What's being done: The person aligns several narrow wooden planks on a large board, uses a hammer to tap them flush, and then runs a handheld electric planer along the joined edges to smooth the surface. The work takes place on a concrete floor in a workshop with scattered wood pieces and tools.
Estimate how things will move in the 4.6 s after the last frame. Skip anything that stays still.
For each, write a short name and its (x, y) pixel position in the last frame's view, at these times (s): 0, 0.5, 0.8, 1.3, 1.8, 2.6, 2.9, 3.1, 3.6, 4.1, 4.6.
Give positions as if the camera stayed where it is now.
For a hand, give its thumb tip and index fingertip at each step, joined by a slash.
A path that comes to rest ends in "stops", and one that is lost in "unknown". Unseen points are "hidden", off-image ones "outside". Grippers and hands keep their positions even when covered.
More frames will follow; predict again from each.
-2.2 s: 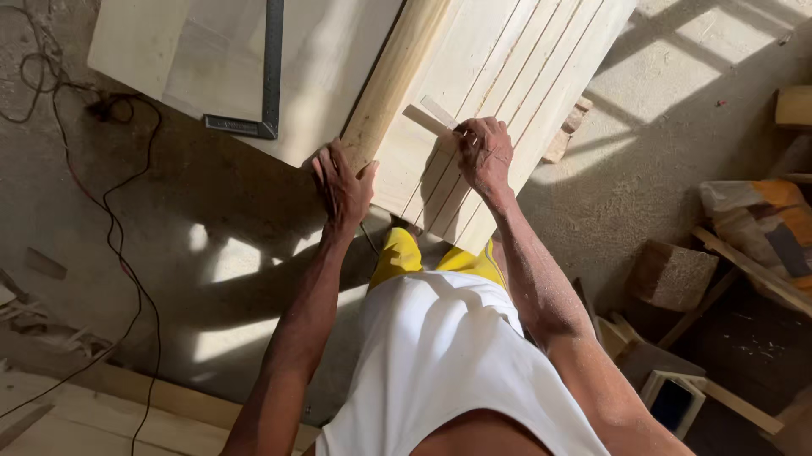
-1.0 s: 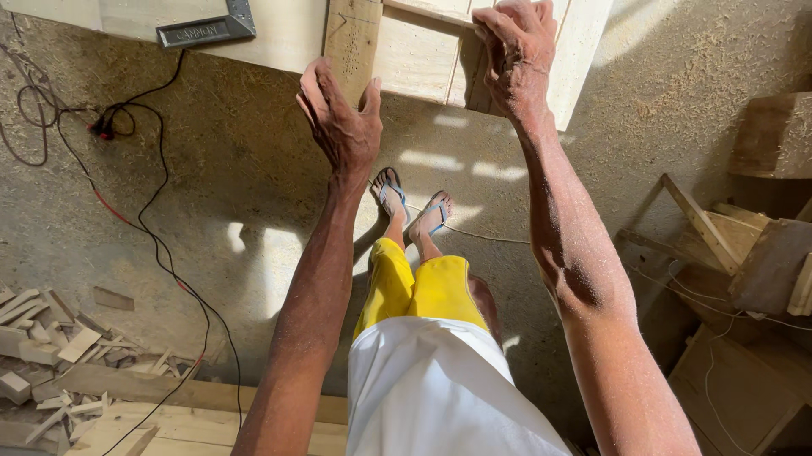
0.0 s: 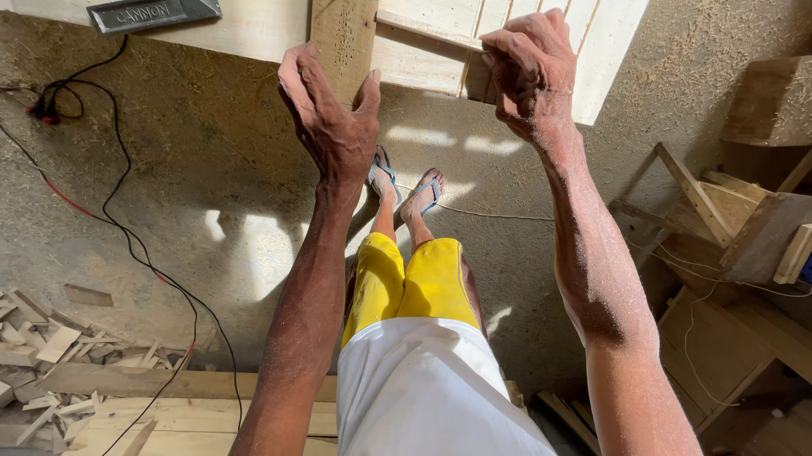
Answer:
short thin wooden spacer stick: (434, 32) (431, 31) (431, 30) (427, 31) (425, 14) outside outside outside outside hidden hidden
long narrow tan wooden plank: (344, 41) (343, 37) (343, 30) (342, 15) outside outside outside outside outside outside hidden
left hand: (379, 73)/(312, 44) (378, 75)/(310, 44) (378, 76)/(312, 43) (372, 77)/(315, 45) (363, 64)/(316, 37) outside outside outside unknown
right hand: (488, 48)/(486, 40) (488, 53)/(484, 40) (490, 52)/(484, 38) (487, 68)/(481, 35) (481, 62)/(474, 23) outside outside outside outside unknown

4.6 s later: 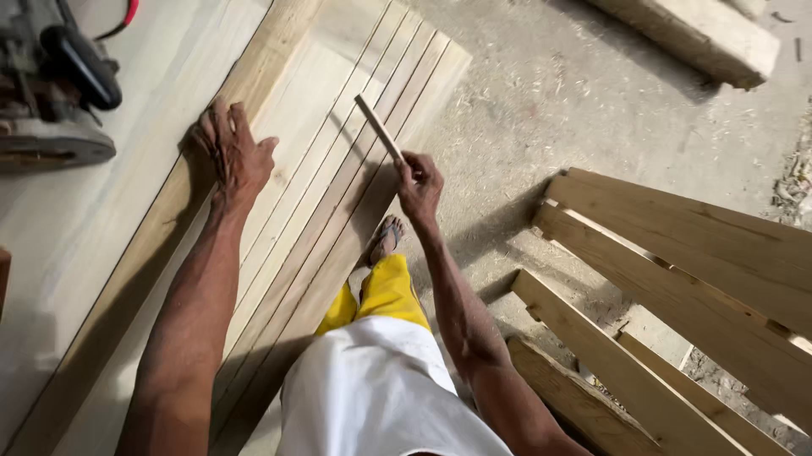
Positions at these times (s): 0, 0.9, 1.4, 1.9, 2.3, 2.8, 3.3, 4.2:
short thin wooden spacer stick: (379, 129) (359, 66) (352, 55) (345, 50) (342, 49) stops
long narrow tan wooden plank: (171, 215) (160, 256) (167, 240) (172, 235) (169, 233) (167, 236) (176, 232) (151, 287)
left hand: (275, 145)/(238, 108) (258, 129)/(226, 97) (257, 128)/(230, 99) (255, 131)/(233, 105) (253, 130)/(231, 103) (253, 126)/(228, 101) stops
right hand: (401, 160)/(399, 159) (379, 81)/(376, 71) (374, 72)/(371, 62) (375, 74)/(370, 62) (371, 74)/(369, 62) (368, 72)/(366, 60) (371, 74)/(370, 63) (378, 82)/(377, 75)

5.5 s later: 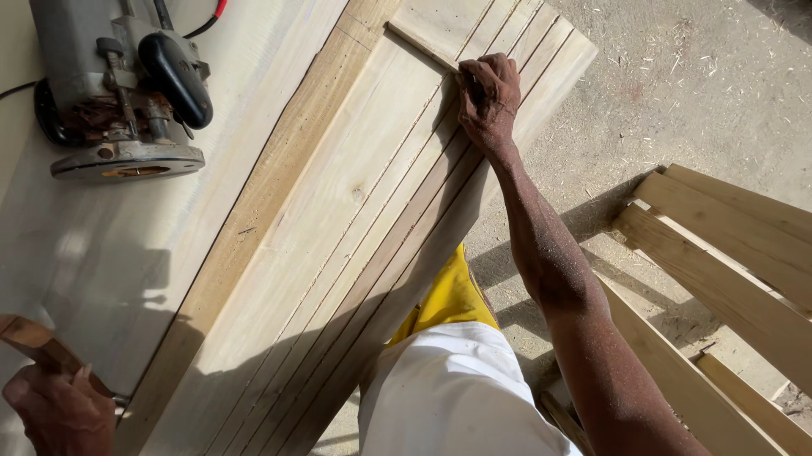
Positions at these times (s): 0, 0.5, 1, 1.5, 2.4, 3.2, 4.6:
short thin wooden spacer stick: (425, 46) (456, 53) (467, 73) (490, 59) (460, 38) (457, 35) (457, 16)
claw hammer with wooden handle: (57, 358) (71, 370) (393, 241) (406, 217) (414, 214) (414, 214) (464, 166)
long narrow tan wooden plank: (245, 231) (245, 231) (245, 231) (245, 231) (253, 219) (268, 210) (355, 29)
left hand: (88, 373)/(52, 369) (99, 349)/(68, 338) (407, 239)/(415, 197) (444, 210)/(430, 173) (373, 62)/(355, 26) (378, 66)/(361, 32) (367, 57)/(356, 34)
right hand: (463, 74)/(465, 69) (499, 83)/(497, 75) (527, 80)/(525, 75) (538, 69)/(539, 69) (493, 42)/(494, 32) (497, 44)/(497, 34) (467, 186)/(464, 190)

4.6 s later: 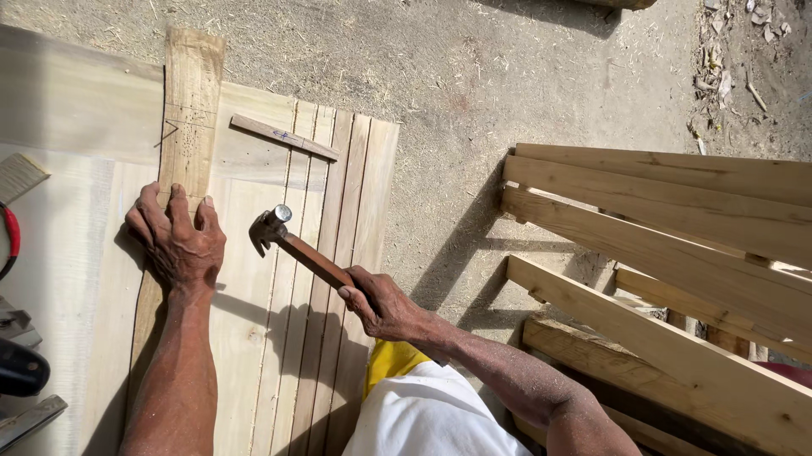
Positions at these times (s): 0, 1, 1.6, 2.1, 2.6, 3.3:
short thin wooden spacer stick: (284, 138) (284, 138) (284, 138) (282, 117) (302, 230) outside
claw hammer with wooden handle: (332, 274) (256, 137) (229, 128) (300, 104) (327, 226) outside
long narrow tan wooden plank: (184, 171) (157, 405) (155, 407) (152, 419) (131, 386) (131, 386)
left hand: (202, 209)/(181, 196) (213, 200)/(187, 190) (214, 196)/(187, 184) (206, 190)/(178, 177) (328, 290)/(309, 282) outside
right hand: (341, 293)/(344, 291) (286, 173)/(258, 131) (274, 169)/(243, 134) (313, 138)/(320, 123) (343, 263)/(342, 254) outside

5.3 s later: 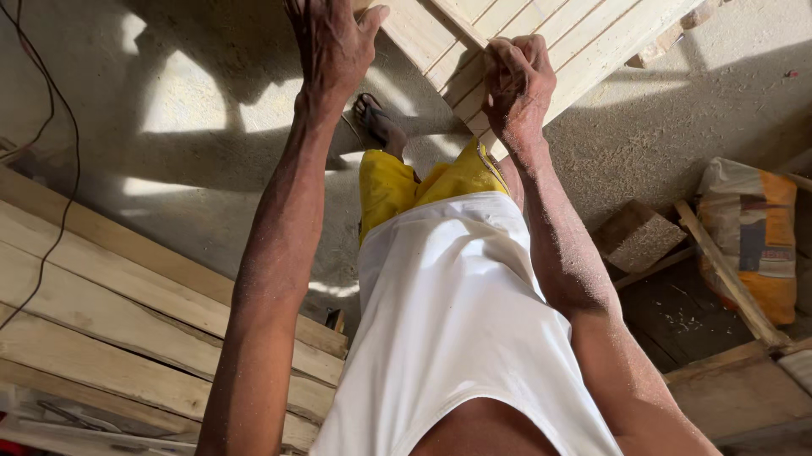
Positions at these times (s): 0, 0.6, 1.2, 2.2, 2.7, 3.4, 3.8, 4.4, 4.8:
short thin wooden spacer stick: (457, 20) (453, 9) (451, 9) (450, 3) outside (458, 18) stops
claw hammer with wooden handle: hidden hidden hidden hidden outside outside (564, 95) (413, 73) (405, 9)
long narrow tan wooden plank: (359, 6) outside outside outside outside outside outside outside outside
left hand: (382, 11)/outside (380, 10)/outside (381, 13)/outside (379, 15)/outside (371, 13)/outside (368, 15)/outside (383, 12)/outside (404, 9)/outside (404, 3)/outside
right hand: (496, 60)/(493, 43) (487, 61)/(495, 46) (485, 66)/(493, 49) (480, 69)/(488, 48) (482, 68)/(489, 44) outside (572, 69)/(572, 62) (421, 81)/(444, 24) (415, 25)/outside

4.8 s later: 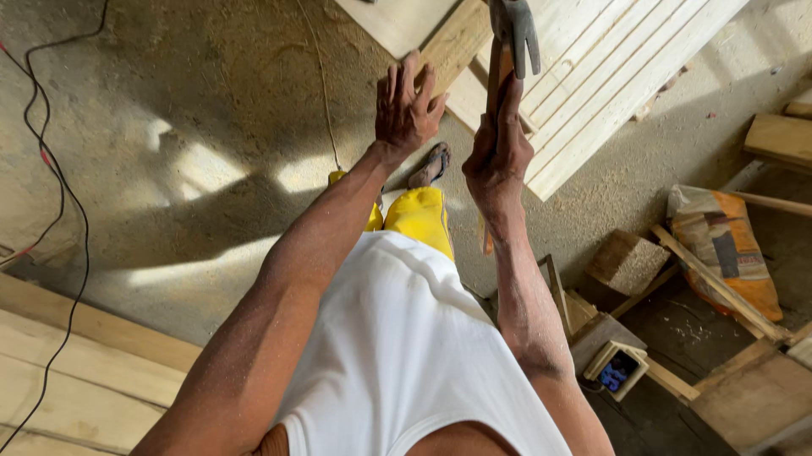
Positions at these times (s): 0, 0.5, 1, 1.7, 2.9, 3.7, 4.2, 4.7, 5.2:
short thin wooden spacer stick: (524, 122) (524, 122) (564, 103) (808, 87) outside outside outside outside outside
claw hammer with wooden handle: (500, 101) (545, 156) (605, 225) (788, 135) outside outside outside outside outside
long narrow tan wooden plank: (453, 44) outside outside outside outside outside outside outside outside
left hand: (446, 95)/(431, 58) (439, 83)/(439, 48) (489, 85)/(501, 79) (712, 82)/(722, 79) outside outside outside outside outside
right hand: (484, 110)/(505, 62) (523, 170)/(538, 161) (586, 234)/(584, 229) (748, 124)/(751, 119) outside outside outside outside outside

